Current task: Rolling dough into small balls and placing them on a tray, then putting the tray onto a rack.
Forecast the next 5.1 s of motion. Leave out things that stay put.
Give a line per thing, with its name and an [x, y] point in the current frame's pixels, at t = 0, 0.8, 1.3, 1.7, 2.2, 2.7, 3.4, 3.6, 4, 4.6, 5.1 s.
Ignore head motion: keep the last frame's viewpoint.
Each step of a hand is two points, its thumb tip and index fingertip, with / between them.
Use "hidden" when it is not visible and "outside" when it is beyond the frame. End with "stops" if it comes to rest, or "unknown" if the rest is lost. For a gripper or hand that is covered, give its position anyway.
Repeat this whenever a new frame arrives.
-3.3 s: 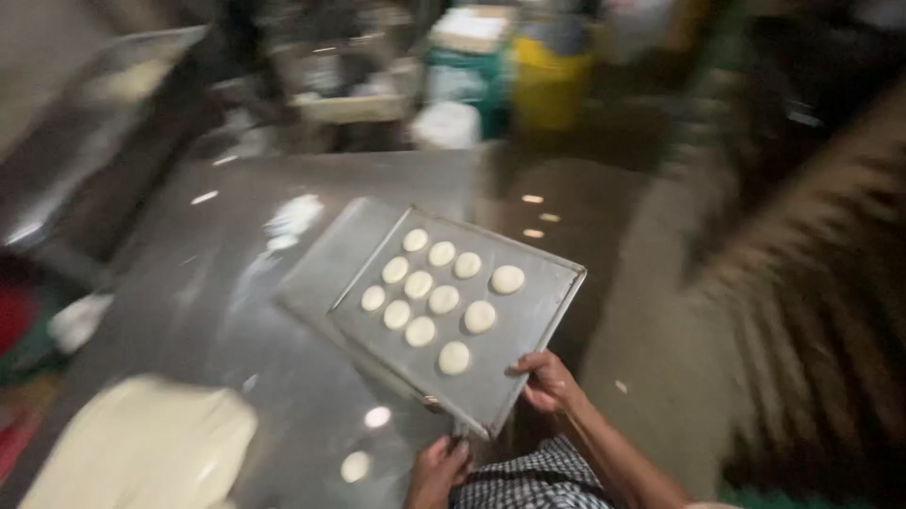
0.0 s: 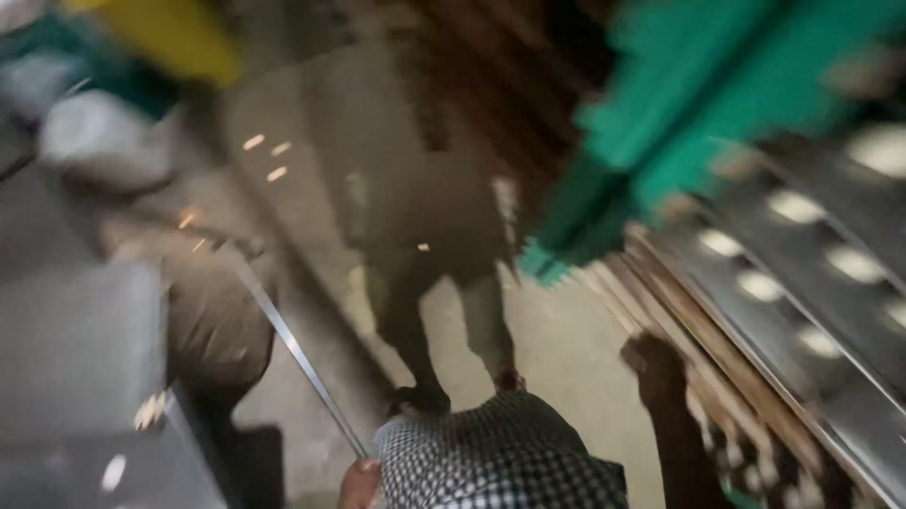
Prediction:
small dough ball: hidden outside outside [148, 350] [129, 317] [119, 296] stops
small dough ball: hidden [232, 487] [267, 482] [286, 359] [253, 285] [167, 315] [182, 299] [180, 284] stops
left hand: [401, 484]/[392, 479] outside outside [174, 344]/[146, 346] [165, 319]/[147, 321] [173, 373]/[134, 388] outside outside outside outside outside
right hand: [649, 348]/[642, 349] [294, 458]/[264, 450] [285, 489]/[259, 485] [305, 364]/[287, 358] [278, 299]/[263, 296] [199, 328]/[178, 314] [201, 307]/[189, 293] [210, 341]/[195, 325] outside [256, 448]/[245, 437] [326, 463]/[296, 475]

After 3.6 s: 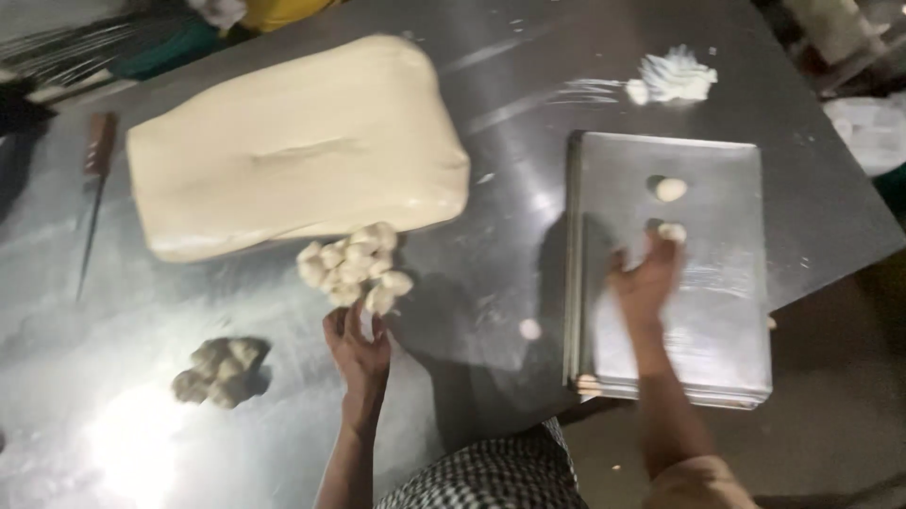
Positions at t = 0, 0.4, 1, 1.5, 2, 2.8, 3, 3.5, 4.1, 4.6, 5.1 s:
small dough ball: [396, 283] [412, 288] hidden hidden hidden hidden hidden hidden hidden hidden [479, 295]
left hand: [377, 313]/[363, 297] [404, 313]/[401, 291] [386, 353]/[375, 344] [424, 411]/[413, 395] [364, 338]/[355, 331] [349, 396]/[332, 388] [361, 346]/[349, 338] [399, 431]/[395, 428] [387, 333]/[371, 327] [354, 406]/[343, 395] [386, 334]/[376, 329]
right hand: [598, 253]/[616, 237] [419, 294]/[416, 268] [489, 310]/[499, 296] [474, 389]/[465, 360] [483, 279]/[485, 277] [498, 354]/[498, 336] [482, 306]/[487, 296] [482, 397]/[479, 374] [477, 282]/[483, 275] [516, 374]/[514, 357] [474, 301]/[477, 292]

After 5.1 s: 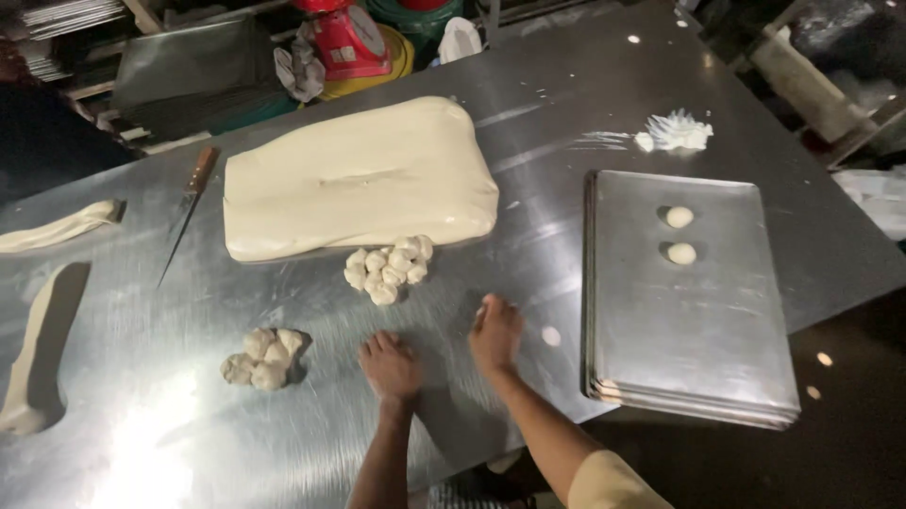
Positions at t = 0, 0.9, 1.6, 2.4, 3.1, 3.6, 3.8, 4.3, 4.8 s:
small dough ball: hidden hidden hidden hidden [635, 290] [685, 277] [692, 273] [684, 274] [688, 286]
small dough ball: [487, 301] [463, 317] hidden hidden [628, 378] [792, 351] [795, 342] [786, 336] [760, 285]
left hand: [398, 340]/[389, 335] [410, 341]/[401, 333] [401, 322]/[388, 317] [389, 333]/[378, 332] [605, 310]/[612, 282] [641, 295]/[647, 274] [650, 289]/[643, 261] [639, 299]/[638, 279] [624, 288]/[606, 263]
right hand: [483, 309]/[486, 301] [481, 322]/[485, 317] [490, 323]/[491, 321] [484, 333]/[488, 329] [567, 402]/[570, 386] [694, 378]/[694, 368] [692, 373]/[692, 360] [685, 374]/[684, 360] [662, 333]/[671, 309]

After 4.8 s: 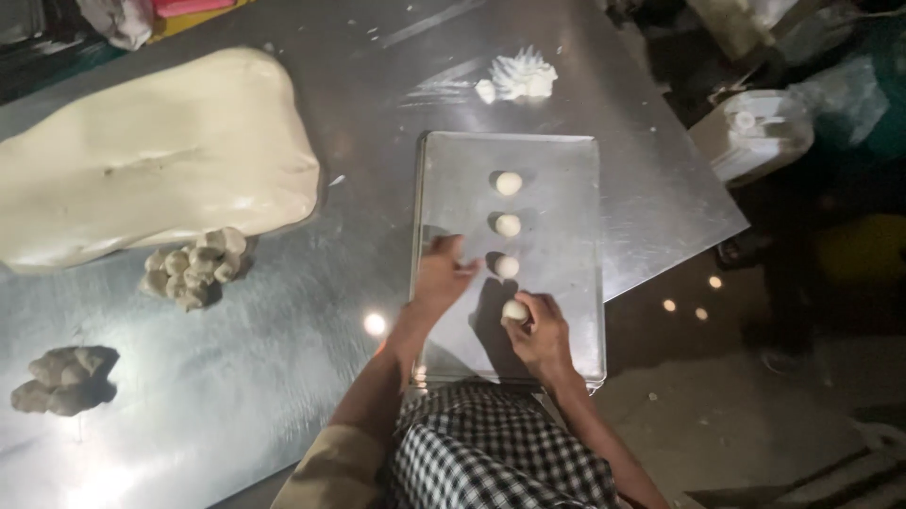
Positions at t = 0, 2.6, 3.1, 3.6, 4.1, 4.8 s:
small dough ball: [515, 311] [442, 371] stops
right hand: [506, 320]/[517, 294] [357, 398]/[352, 377] [315, 285]/[326, 276] [369, 355]/[369, 338] [325, 335]/[324, 317] [333, 302]/[335, 294]

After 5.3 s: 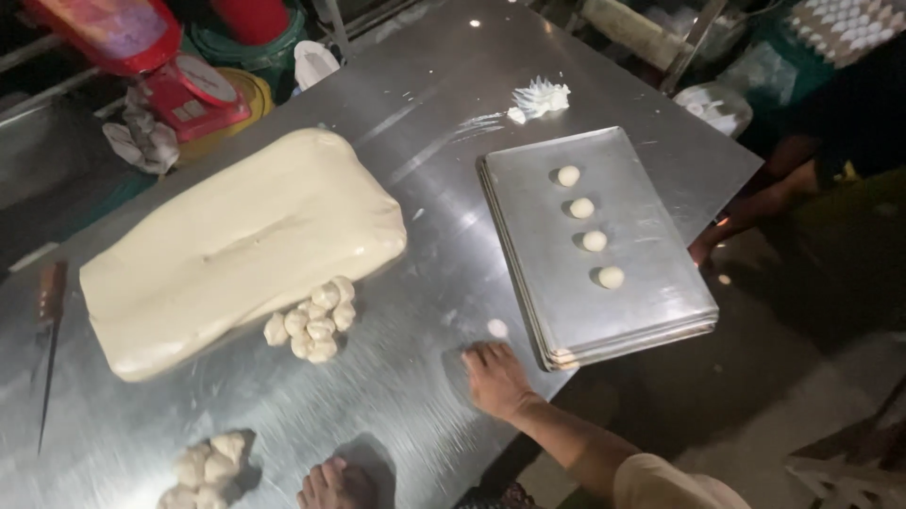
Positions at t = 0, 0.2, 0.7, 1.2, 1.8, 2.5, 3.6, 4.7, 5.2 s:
small dough ball: hidden hidden hidden hidden hidden [435, 340] hidden [633, 267] [633, 267]
left hand: [340, 462]/[335, 468] [343, 428]/[330, 426] [376, 436]/[363, 425] [335, 411]/[325, 414] [379, 425]/[370, 421] [392, 407]/[375, 388] [563, 299]/[554, 268] unknown
right hand: [475, 375]/[470, 360] [458, 339]/[458, 330] [437, 386]/[434, 379] [454, 322]/[456, 309] [482, 380]/[481, 373] [446, 354]/[433, 331] [601, 256]/[604, 227] [457, 405]/[458, 391] [441, 354]/[445, 339]

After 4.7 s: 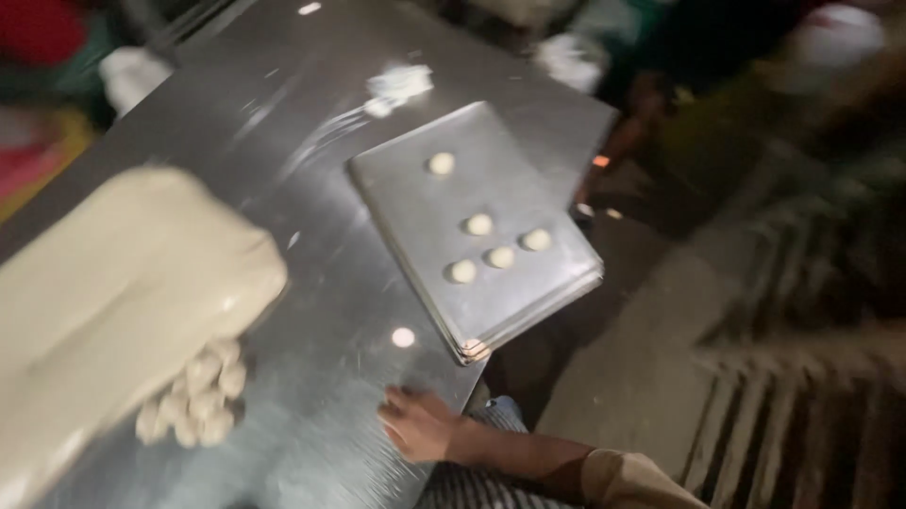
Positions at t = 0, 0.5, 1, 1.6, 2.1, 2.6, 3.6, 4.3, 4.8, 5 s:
small dough ball: hidden hidden [332, 435] hidden hidden hidden [462, 196] stops
right hand: [392, 433]/[389, 417] [365, 382]/[365, 365] [344, 444]/[341, 427] [362, 345]/[364, 327] [390, 424]/[383, 412] [308, 323]/[315, 308] [465, 211]/[455, 190] [467, 214]/[454, 184] [531, 269]/[519, 227] [515, 284]/[500, 245]

